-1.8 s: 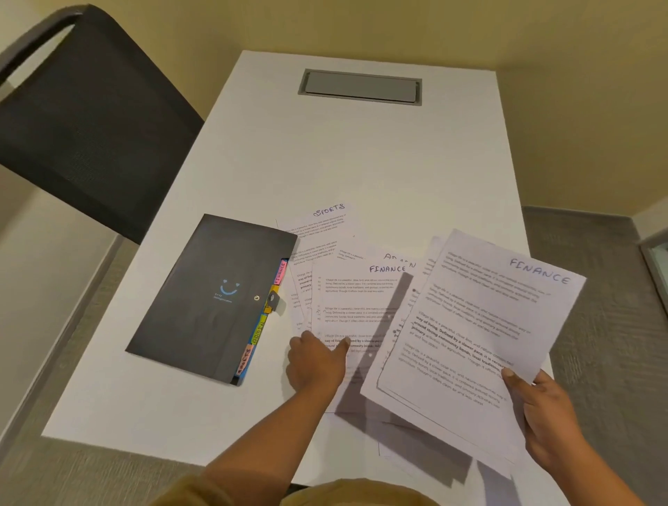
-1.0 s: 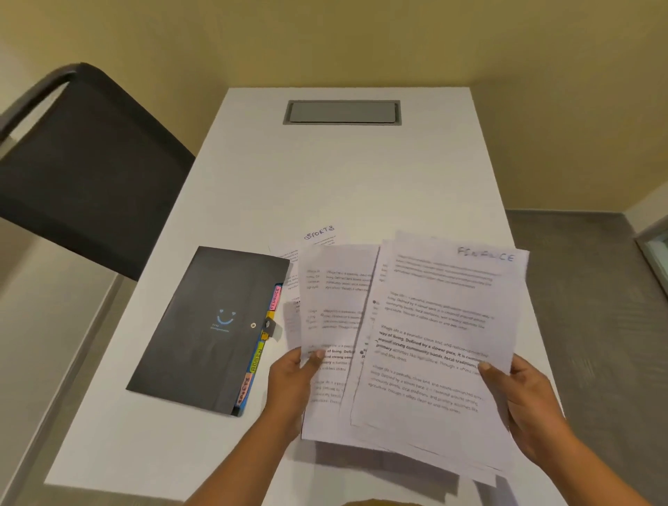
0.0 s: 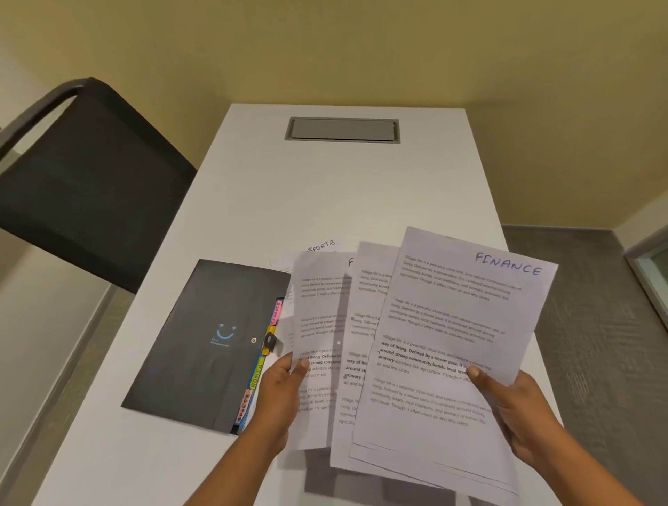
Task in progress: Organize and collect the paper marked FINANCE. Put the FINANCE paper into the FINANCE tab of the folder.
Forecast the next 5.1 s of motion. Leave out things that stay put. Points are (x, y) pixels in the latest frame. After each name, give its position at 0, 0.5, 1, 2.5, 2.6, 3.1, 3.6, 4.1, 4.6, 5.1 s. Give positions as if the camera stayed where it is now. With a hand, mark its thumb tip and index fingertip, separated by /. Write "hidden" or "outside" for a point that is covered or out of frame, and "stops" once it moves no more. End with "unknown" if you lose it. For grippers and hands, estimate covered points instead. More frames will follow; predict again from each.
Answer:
black expanding folder with smiley face: (209, 343) (209, 343) (209, 343) (209, 343) (209, 343) (209, 343) (209, 343) (209, 343) (191, 333) (214, 338)
stack of papers marked FINANCE: (444, 361) (416, 358) (406, 334) (387, 341) (386, 343) (373, 345) (359, 379) (382, 364) (382, 359) (343, 312)
left hand: (308, 359)/(315, 349) (323, 345)/(338, 339) (368, 320)/(359, 309) (352, 339)/(343, 324) (350, 340)/(340, 323) (338, 347)/(335, 334) (289, 347)/(280, 336) (246, 398)/(223, 373) (197, 407)/(191, 372) (190, 370)/(187, 379)
right hand: (468, 370)/(462, 354) (447, 358)/(440, 336) (429, 348)/(430, 333) (405, 346)/(412, 316) (411, 349)/(414, 326) (398, 364)/(403, 347) (404, 387)/(395, 395) (417, 382)/(413, 378) (417, 374)/(411, 370) (384, 325)/(379, 316)

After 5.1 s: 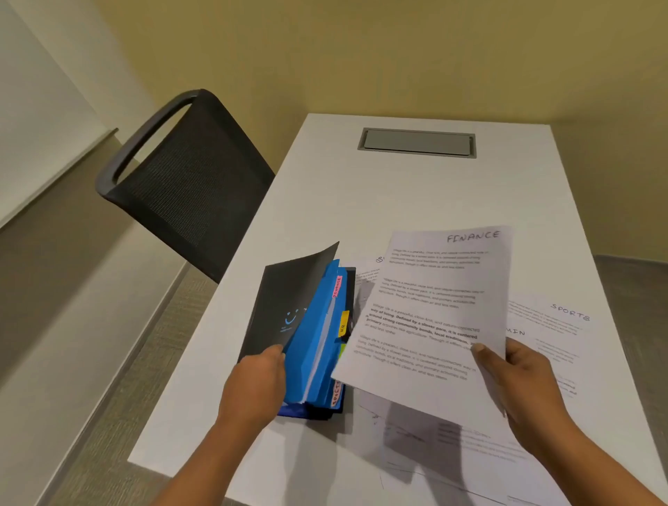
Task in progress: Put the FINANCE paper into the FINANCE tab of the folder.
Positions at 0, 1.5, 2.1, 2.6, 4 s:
black expanding folder with smiley face: (299, 334) (320, 346) (315, 342) (312, 335) (291, 333)
stack of papers marked FINANCE: (431, 326) (350, 337) (341, 327) (339, 319) hidden
left hand: (278, 361)/(275, 369) (329, 375)/(324, 372) (326, 363)/(326, 370) (321, 361)/(321, 369) (343, 378)/(328, 358)
right hand: (476, 344)/(470, 334) (344, 346)/(357, 317) (328, 349)/(347, 310) (343, 345)/(350, 335) (479, 437)/(490, 404)

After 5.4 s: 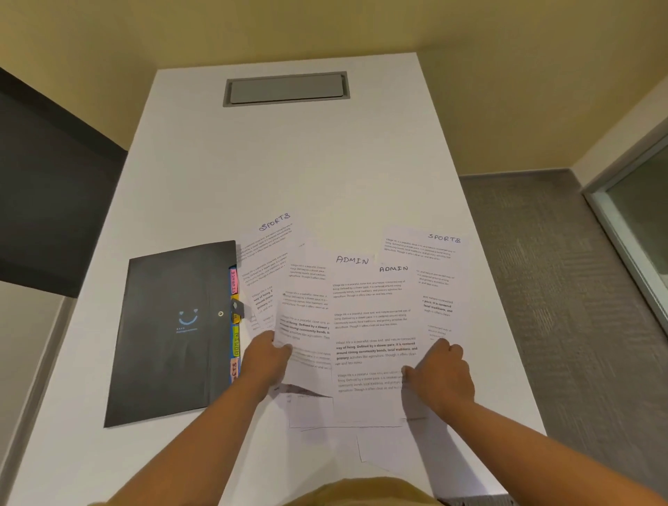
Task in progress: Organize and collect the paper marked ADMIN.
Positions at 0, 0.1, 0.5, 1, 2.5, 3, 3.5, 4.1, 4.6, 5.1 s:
stack of papers marked ADMIN: (365, 340) (365, 339) (361, 339) (355, 343) (367, 326) (457, 334) (466, 355) (459, 360) (394, 341) (367, 346)
left hand: (288, 345)/(287, 340) (290, 353)/(296, 346) (300, 376)/(305, 365) (326, 376)/(326, 366) (328, 363)/(341, 363) (310, 352)/(286, 346) (322, 370)/(276, 364) (315, 360)/(307, 349) (304, 357)/(301, 343) (276, 343)/(281, 332)
right hand: (404, 365)/(436, 353) (406, 366)/(438, 353) (407, 368)/(433, 359) (401, 380)/(414, 368) (417, 329)/(408, 318) (490, 342)/(488, 335) (503, 360)/(498, 353) (495, 359)/(489, 347) (437, 327)/(433, 313) (428, 334)/(422, 326)

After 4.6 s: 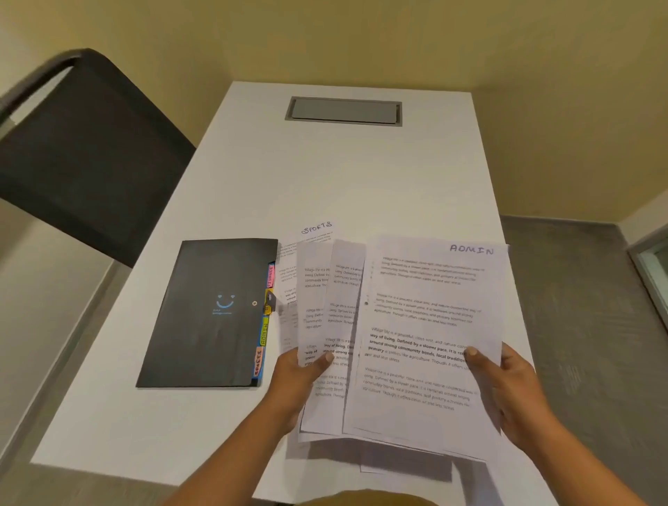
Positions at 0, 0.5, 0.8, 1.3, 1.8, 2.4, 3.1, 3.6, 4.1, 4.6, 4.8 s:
stack of papers marked ADMIN: (428, 344) (413, 344) (438, 331) (383, 331) (383, 358) (395, 367) (395, 302) (377, 323) (374, 320) (354, 322) (352, 333)
left hand: (330, 355)/(328, 342) (307, 335)/(312, 327) (291, 335)/(294, 328) (311, 336)/(321, 325) (333, 357)/(340, 330) (355, 371)/(345, 335) (349, 298)/(350, 286) (352, 315)/(344, 296) (342, 318)/(332, 301) (323, 315)/(317, 304) (303, 291)/(309, 301)
right hand: (464, 347)/(460, 335) (453, 355)/(447, 346) (473, 346)/(470, 338) (433, 334)/(426, 322) (415, 359)/(414, 343) (418, 366)/(418, 347) (436, 306)/(426, 304) (396, 325)/(400, 311) (394, 330)/(401, 311) (385, 343)/(381, 336) (389, 343)/(384, 352)

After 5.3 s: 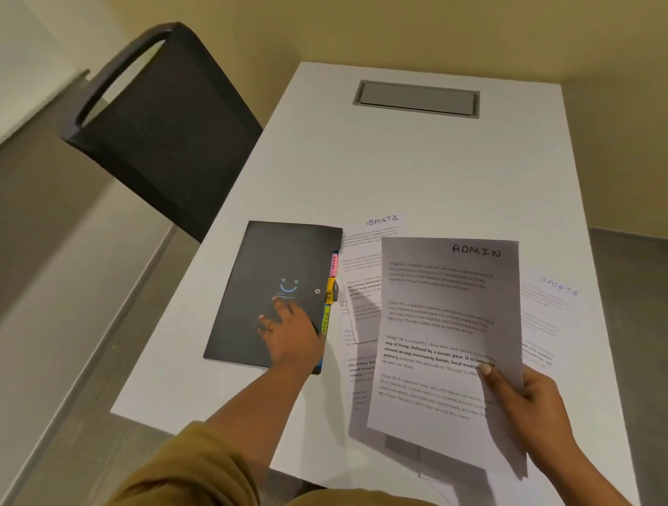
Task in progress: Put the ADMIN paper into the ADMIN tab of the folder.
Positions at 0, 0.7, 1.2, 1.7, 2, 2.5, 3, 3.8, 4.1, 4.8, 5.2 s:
black expanding folder with smiley face: (277, 294) (274, 295) (273, 292) (271, 293) (278, 296) (277, 297) (276, 299) (282, 291) (278, 286) (265, 276) (275, 272)
stack of papers marked ADMIN: (449, 349) (462, 356) (452, 319) (430, 336) (454, 349) (470, 356) (474, 348) (392, 237) (341, 242) (315, 265) (298, 268)
left hand: (325, 330)/(288, 301) (312, 350)/(292, 313) (287, 323)/(282, 288) (312, 336)/(305, 316) (311, 345)/(314, 325) (312, 343)/(316, 326) (309, 357)/(314, 337) (276, 319)/(275, 313) (270, 310)/(273, 310) (282, 305)/(272, 304) (276, 302)/(272, 295)
right hand: (481, 366)/(480, 382) (496, 370)/(495, 389) (485, 339)/(484, 345) (460, 353)/(462, 355) (485, 368)/(484, 369) (503, 372)/(501, 368) (507, 365)/(505, 362) (422, 250)/(419, 250) (374, 243)/(371, 247) (333, 266)/(337, 254) (298, 279)/(310, 267)

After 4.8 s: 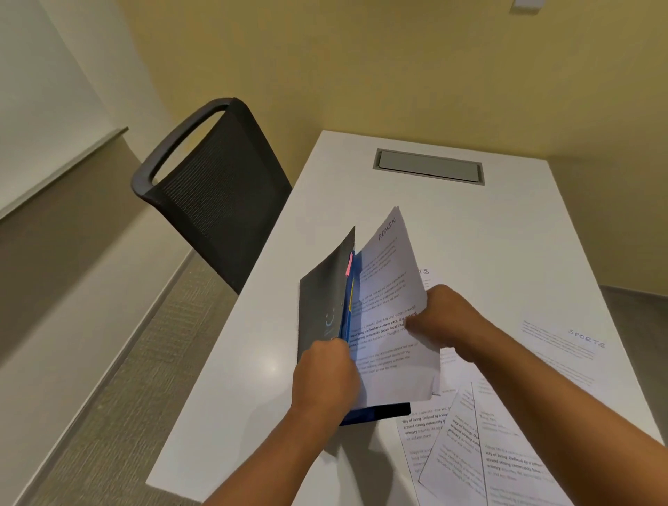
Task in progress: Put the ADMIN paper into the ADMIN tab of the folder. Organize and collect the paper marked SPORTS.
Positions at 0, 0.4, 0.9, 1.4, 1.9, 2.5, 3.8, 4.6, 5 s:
black expanding folder with smiley face: (332, 329) (340, 325) (337, 325) (340, 325) (341, 331) (301, 336) stops
stack of papers marked ADMIN: (388, 318) (367, 321) (359, 321) (361, 316) (370, 330) hidden hidden hidden hidden
paper sheet marked SPORTS: (430, 313) (430, 313) (430, 313) (430, 313) (430, 313) (430, 313) (430, 313) (438, 319) (455, 331)
paper sheet marked SPORTS: (564, 365) (564, 365) (564, 365) (564, 365) (564, 365) (564, 365) (564, 365) (599, 367) (560, 347)
left hand: (363, 359)/(348, 358) (356, 356)/(346, 348) (356, 351)/(346, 345) (361, 355)/(348, 340) (366, 354)/(358, 348) (352, 389)/(349, 375) (429, 373)/(399, 373) (405, 342)/(405, 344) (415, 363)/(419, 360)
right hand: (410, 320)/(408, 308) (369, 332)/(377, 320) (363, 343)/(372, 329) (358, 348)/(367, 336) (413, 361)/(415, 367) (522, 455)/(520, 453) (579, 435)/(626, 437) (644, 413)/(636, 410) (618, 390)/(609, 391)

